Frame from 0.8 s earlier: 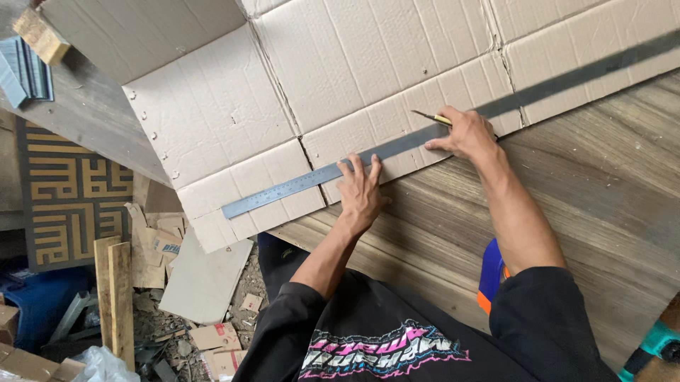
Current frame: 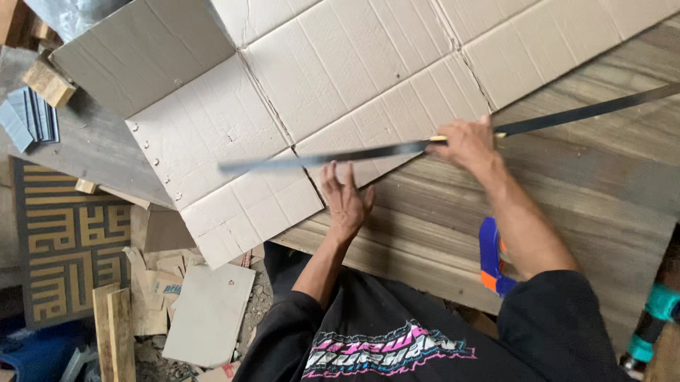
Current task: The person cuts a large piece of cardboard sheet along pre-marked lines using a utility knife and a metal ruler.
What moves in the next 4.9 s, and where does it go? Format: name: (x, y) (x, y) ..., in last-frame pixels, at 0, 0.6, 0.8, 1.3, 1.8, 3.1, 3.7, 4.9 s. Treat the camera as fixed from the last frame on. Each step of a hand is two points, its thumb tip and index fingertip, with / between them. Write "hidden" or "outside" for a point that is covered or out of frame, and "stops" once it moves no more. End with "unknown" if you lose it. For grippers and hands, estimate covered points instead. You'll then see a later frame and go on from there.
long metal ruler: (473, 135) (444, 191) (404, 203) (391, 196) (368, 176) (345, 170) stops
yellow utility knife: (441, 139) (442, 183) (420, 208) (402, 206) (375, 172) (373, 171) (369, 175) (367, 174)
large flattened cardboard sheet: (361, 64) (361, 64) (361, 64) (348, 71) (314, 86) (323, 92) stops
left hand: (373, 190)/(351, 163) (399, 139)/(388, 140) (389, 157)/(389, 163) (374, 180)/(359, 160) (334, 197)/(319, 172) (359, 196)/(336, 150) stops
right hand: (429, 151)/(441, 141) (431, 199)/(451, 201) (410, 216)/(426, 227) (396, 212)/(404, 209) (370, 178)/(377, 173) (369, 177)/(371, 178) (365, 181)/(363, 181) (365, 179)/(364, 179)

